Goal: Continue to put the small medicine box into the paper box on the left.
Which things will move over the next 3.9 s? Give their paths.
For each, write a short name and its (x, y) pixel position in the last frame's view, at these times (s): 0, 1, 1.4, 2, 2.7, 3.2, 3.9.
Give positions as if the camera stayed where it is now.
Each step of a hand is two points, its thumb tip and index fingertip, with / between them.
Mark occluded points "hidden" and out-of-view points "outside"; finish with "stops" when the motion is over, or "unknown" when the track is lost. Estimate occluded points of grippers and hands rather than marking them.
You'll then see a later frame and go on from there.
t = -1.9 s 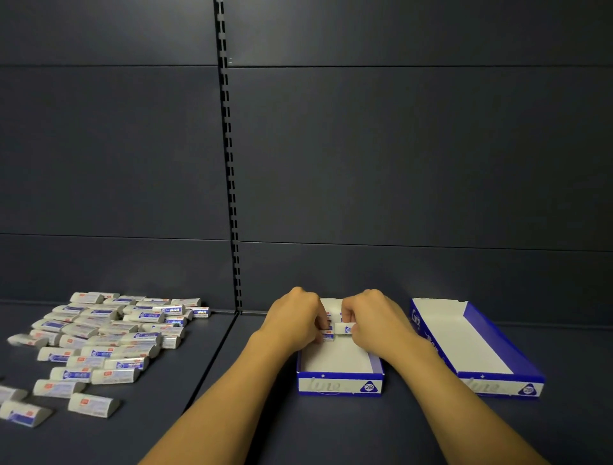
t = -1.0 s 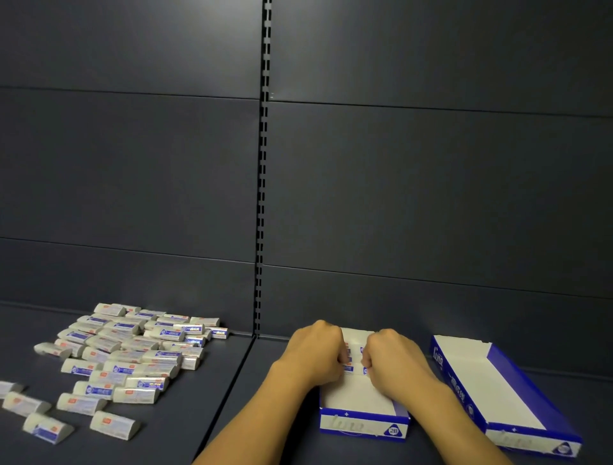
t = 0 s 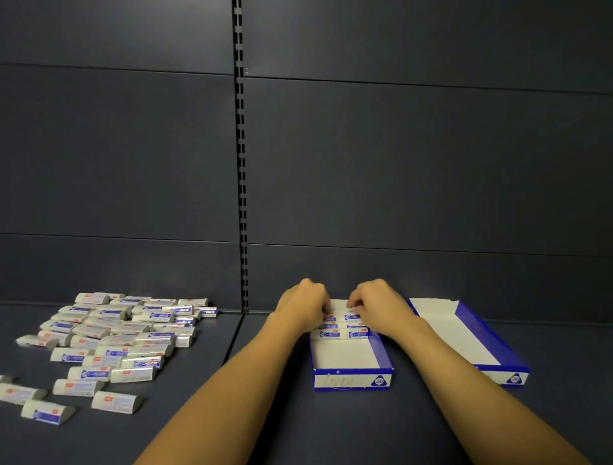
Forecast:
left hand: (325, 311)/(330, 306) (322, 308)/(329, 307) (325, 328)/(329, 323) (312, 312)/(318, 303) (192, 426)/(194, 411) outside outside
right hand: (354, 310)/(346, 301) (352, 314)/(345, 311) (353, 332)/(350, 331) (364, 310)/(360, 305) (376, 422)/(365, 396) outside/(218, 454) (107, 421)/(111, 403)

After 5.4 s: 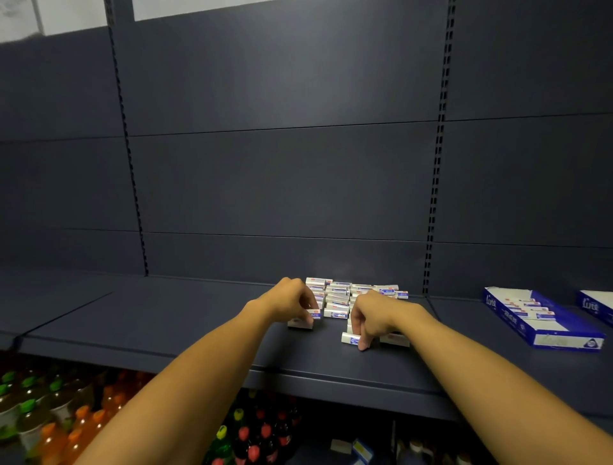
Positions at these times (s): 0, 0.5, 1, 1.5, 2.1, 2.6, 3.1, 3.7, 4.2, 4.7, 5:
small white medicine box with blue label: (310, 314) (310, 319) (312, 317) (337, 297) (408, 314) (502, 339) (543, 333) (527, 295) (530, 295) (524, 307) (523, 314)
small white medicine box with blue label: (353, 339) (355, 337) (356, 337) (383, 309) (460, 330) (594, 370) outside (578, 301) (556, 303) (541, 306) (541, 313)
left hand: (311, 322)/(313, 308) (309, 326)/(312, 316) (310, 324)/(313, 315) (336, 304)/(337, 296) (405, 318)/(408, 309) (499, 342)/(497, 333) (539, 334)/(533, 323) (525, 297)/(520, 290) (530, 296)/(527, 291) (524, 309)/(520, 302) (520, 315)/(518, 308)
right hand: (365, 348)/(360, 335) (369, 344)/(363, 337) (367, 345)/(359, 334) (393, 317)/(385, 308) (468, 338)/(462, 330) (611, 380)/(596, 363) outside (592, 308)/(580, 303) (564, 308)/(553, 302) (546, 309)/(540, 304) (545, 314)/(536, 308)

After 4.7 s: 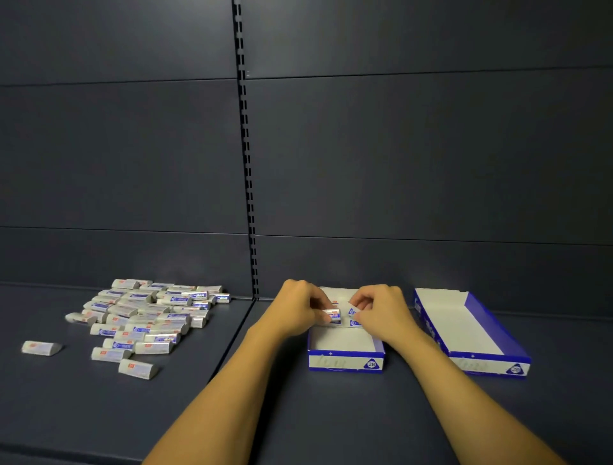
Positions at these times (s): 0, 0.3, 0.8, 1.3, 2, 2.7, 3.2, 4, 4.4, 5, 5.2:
small white medicine box with blue label: (330, 314) (332, 322) (330, 325) (330, 327) (331, 326) (330, 335) stops
small white medicine box with blue label: (353, 313) (353, 320) (353, 322) (352, 328) (353, 328) (362, 333) stops
left hand: (330, 317)/(330, 308) (330, 323)/(333, 314) (327, 323)/(332, 314) (328, 319)/(334, 313) (325, 320)/(333, 315) (289, 298)/(298, 302) (242, 325)/(246, 321) (36, 360)/(59, 354) outside (24, 341)/(47, 334) (68, 325)/(84, 323)
right hand: (361, 315)/(350, 310) (358, 321)/(349, 315) (361, 321)/(352, 318) (354, 327)/(350, 313) (356, 323)/(349, 314) (390, 302)/(381, 297) (385, 338)/(386, 323) (250, 370)/(254, 350) (155, 367)/(165, 352) (148, 333)/(149, 324) (169, 315)/(163, 307)

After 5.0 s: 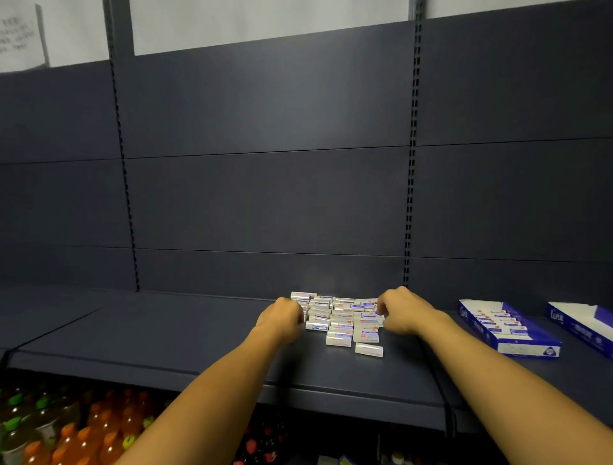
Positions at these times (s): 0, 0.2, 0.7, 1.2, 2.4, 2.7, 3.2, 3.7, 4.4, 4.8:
small white medicine box with blue label: (317, 326) (315, 325) (312, 324) (308, 322) (316, 309) (350, 312) (401, 326) (475, 353) (505, 329) (497, 315)
small white medicine box with blue label: hidden hidden hidden (345, 326) (355, 310) (392, 316) (468, 338) (570, 381) (591, 354) (552, 322)
left hand: (290, 326)/(296, 323) (302, 319)/(308, 318) (319, 326)/(321, 319) (304, 322)/(308, 315) (311, 307)/(315, 301) (346, 313)/(349, 307) (398, 327)/(400, 321) (471, 355)/(471, 347) (502, 328)/(498, 319) (494, 313)/(494, 306)
right hand: (391, 320)/(381, 316) (391, 310)/(378, 306) (366, 317)/(358, 318) (358, 326)/(356, 330) (356, 313)/(355, 307) (401, 319)/(394, 317) (483, 343)/(476, 340) (578, 385)/(571, 377) (596, 360)/(590, 354) (558, 327)/(550, 319)

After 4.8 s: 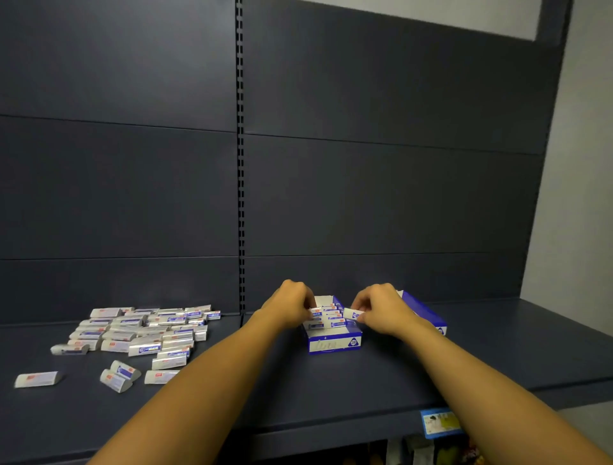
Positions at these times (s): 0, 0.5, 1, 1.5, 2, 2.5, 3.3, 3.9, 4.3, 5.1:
small white medicine box with blue label: (313, 313) (317, 314) (317, 318) (320, 324) (322, 327) (319, 329) stops
small white medicine box with blue label: (354, 314) (338, 313) (332, 318) (333, 317) (333, 317) (333, 325) (332, 329) (333, 328) (338, 328) (338, 328)
left hand: (310, 311)/(313, 304) (311, 316)/(313, 310) (309, 320)/(313, 315) (315, 320)/(318, 316) (318, 322)/(319, 318) (313, 325)/(315, 320) (312, 324)/(314, 319) (312, 323)/(309, 319) (301, 303)/(306, 300) (167, 342)/(164, 335)
right hand: (358, 319)/(353, 312) (341, 316)/(336, 309) (337, 322)/(330, 316) (335, 320)/(328, 310) (333, 319)/(328, 308) (335, 323)/(328, 317) (333, 327)/(328, 321) (338, 321)/(331, 320) (345, 304)/(336, 302) (280, 327)/(271, 323)

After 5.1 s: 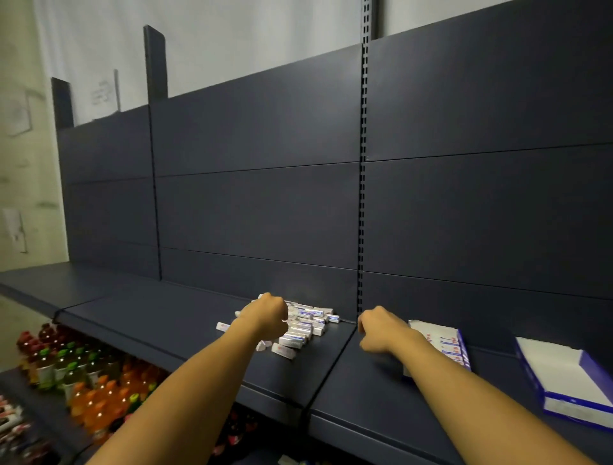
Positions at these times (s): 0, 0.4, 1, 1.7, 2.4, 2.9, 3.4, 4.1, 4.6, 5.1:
small white medicine box with blue label: (243, 315) (243, 315) (243, 315) (244, 316) (232, 320) (232, 320) (233, 319) (232, 319) (231, 311) (241, 316)
left hand: (281, 323)/(283, 319) (235, 319)/(244, 309) (201, 316)/(212, 314) (235, 318)/(242, 312) (225, 317)/(230, 315) (225, 317)/(229, 315) (227, 318)/(231, 315) (226, 317)/(229, 315) (224, 311)/(227, 307) (233, 314)/(239, 310)
right hand: (371, 339)/(367, 334) (316, 339)/(316, 338) (275, 327)/(274, 323) (283, 311)/(276, 309) (268, 315)/(261, 314) (263, 320)/(256, 319) (258, 322)/(256, 322) (249, 326)/(258, 321) (252, 320)/(253, 317) (259, 328)/(258, 327)

